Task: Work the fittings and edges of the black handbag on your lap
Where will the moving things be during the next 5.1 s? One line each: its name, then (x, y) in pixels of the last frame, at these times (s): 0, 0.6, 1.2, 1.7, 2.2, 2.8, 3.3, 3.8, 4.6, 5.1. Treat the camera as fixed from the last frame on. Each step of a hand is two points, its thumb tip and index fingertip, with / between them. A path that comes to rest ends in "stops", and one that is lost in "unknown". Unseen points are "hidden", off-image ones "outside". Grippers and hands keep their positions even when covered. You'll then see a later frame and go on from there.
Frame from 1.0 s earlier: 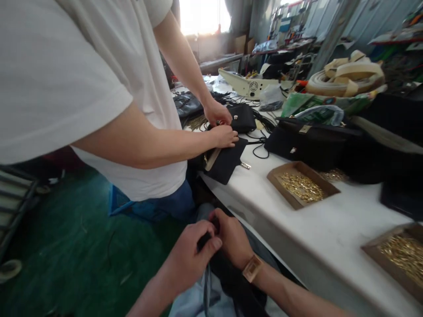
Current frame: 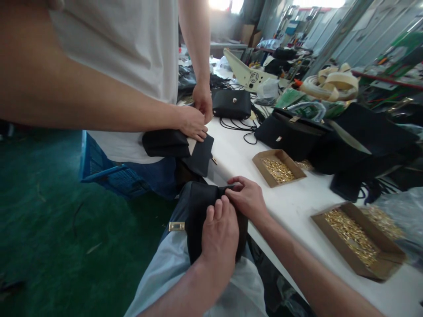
black handbag with gold clasp: (211, 225) (209, 217) (201, 210) (201, 211) (207, 248) (214, 258) (213, 256) (213, 257) (211, 259) (210, 260)
left hand: (222, 213)/(226, 198) (218, 190)/(222, 187) (211, 184)/(218, 184) (220, 182)/(222, 181) (232, 224)/(230, 226) (249, 262)/(249, 255) (245, 259)/(244, 258) (244, 260)/(239, 257) (244, 263)/(243, 259) (242, 264)/(241, 259)
right hand: (227, 191)/(227, 185) (230, 184)/(224, 172) (222, 177)/(217, 177) (227, 176)/(222, 173) (247, 216)/(237, 217) (260, 253)/(255, 257) (260, 258)/(252, 260) (261, 256)/(249, 251) (260, 256)/(251, 254) (256, 254)/(248, 252)

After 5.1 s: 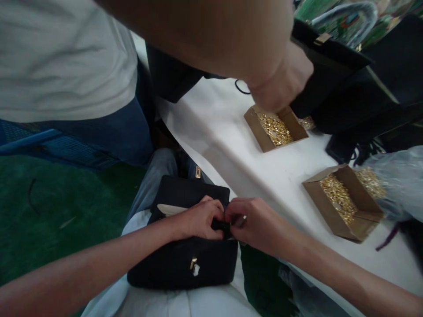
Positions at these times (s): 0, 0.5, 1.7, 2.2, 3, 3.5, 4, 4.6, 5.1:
left hand: (222, 237)/(221, 232) (221, 239)/(218, 231) (222, 241)/(216, 237) (229, 242)/(223, 244) (227, 242)/(224, 241) (225, 238)/(223, 240) (226, 244)/(221, 240) (225, 245)/(224, 240) (222, 239)/(218, 234)
right hand: (239, 229)/(230, 230) (234, 230)/(227, 237) (239, 236)/(234, 249) (245, 242)/(240, 242) (241, 241)/(235, 237) (241, 240)/(234, 234) (243, 241)/(234, 234) (238, 246)/(233, 232) (237, 232)/(241, 239)

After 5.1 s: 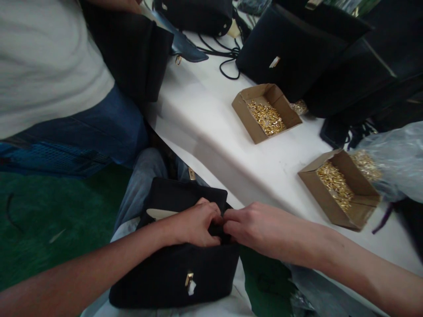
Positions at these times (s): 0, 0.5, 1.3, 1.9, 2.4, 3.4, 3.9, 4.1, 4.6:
left hand: (217, 242)/(214, 236) (227, 243)/(216, 237) (228, 255)/(213, 244) (227, 243)/(220, 246) (226, 237)/(222, 244) (222, 232)/(218, 240) (225, 239)/(219, 245) (226, 236)/(220, 241) (223, 237)/(221, 237)
right hand: (233, 234)/(237, 242) (234, 227)/(231, 238) (237, 237)/(243, 255) (234, 237)/(239, 239) (232, 257)/(236, 254) (243, 236)/(235, 235) (240, 248)/(240, 244) (240, 240)/(238, 237) (238, 236)/(226, 234)

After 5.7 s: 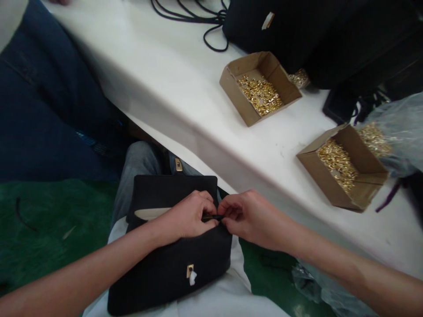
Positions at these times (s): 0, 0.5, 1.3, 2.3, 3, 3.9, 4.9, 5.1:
black handbag with gold clasp: (172, 247) (172, 248) (172, 247) (168, 234) (176, 244) (176, 222) (176, 238) (182, 230)
left hand: (215, 224)/(211, 227) (214, 226)/(213, 226) (214, 227)/(211, 226) (175, 166)/(183, 167) (178, 179)/(183, 170) (166, 164)/(186, 173) (146, 162)/(156, 166) (153, 175)/(171, 151)
right hand: (232, 223)/(222, 225) (232, 225)/(224, 227) (231, 225)/(222, 226) (177, 176)/(188, 148) (179, 221)/(146, 167) (185, 184)/(183, 172) (192, 174)/(185, 183) (192, 173)/(184, 182)

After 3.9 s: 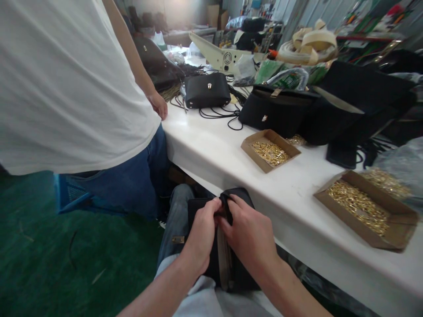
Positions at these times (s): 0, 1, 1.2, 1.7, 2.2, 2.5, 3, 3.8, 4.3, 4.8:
black handbag with gold clasp: (223, 242) (227, 251) (228, 249) (296, 301) outside outside (259, 295) (266, 300) (264, 296) (264, 287)
left hand: (221, 197)/(229, 205) (212, 195)/(211, 200) (208, 206)/(215, 191) (219, 243)/(227, 243) (228, 261)/(231, 231) (235, 252)/(240, 232) (224, 239)/(233, 237) (224, 285)/(236, 262) (227, 275)/(231, 282) (229, 273)/(227, 276)
right hand: (225, 216)/(223, 207) (231, 207)/(227, 213) (232, 206)/(227, 212) (234, 233)/(230, 240) (229, 271)/(222, 275) (243, 280)/(229, 274) (230, 275)/(222, 278) (237, 284)/(228, 286) (240, 282)/(235, 294) (240, 278)/(236, 289)

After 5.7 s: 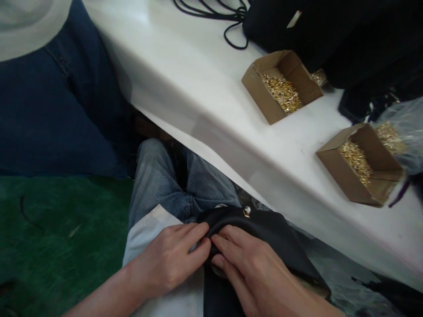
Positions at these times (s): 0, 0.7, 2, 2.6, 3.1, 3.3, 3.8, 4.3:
left hand: (201, 248)/(206, 246) (201, 246)/(211, 252) (204, 251)/(207, 263) (212, 273)/(214, 269) (206, 267)/(218, 263) (206, 265)/(217, 265) (203, 265)/(216, 259) (201, 267)/(215, 260)
right hand: (220, 254)/(213, 265) (225, 266)/(216, 262) (230, 273)/(218, 271) (235, 281)/(219, 274) (224, 269)/(222, 276) (225, 270)/(220, 275) (228, 264)/(229, 282) (236, 279)/(229, 286)

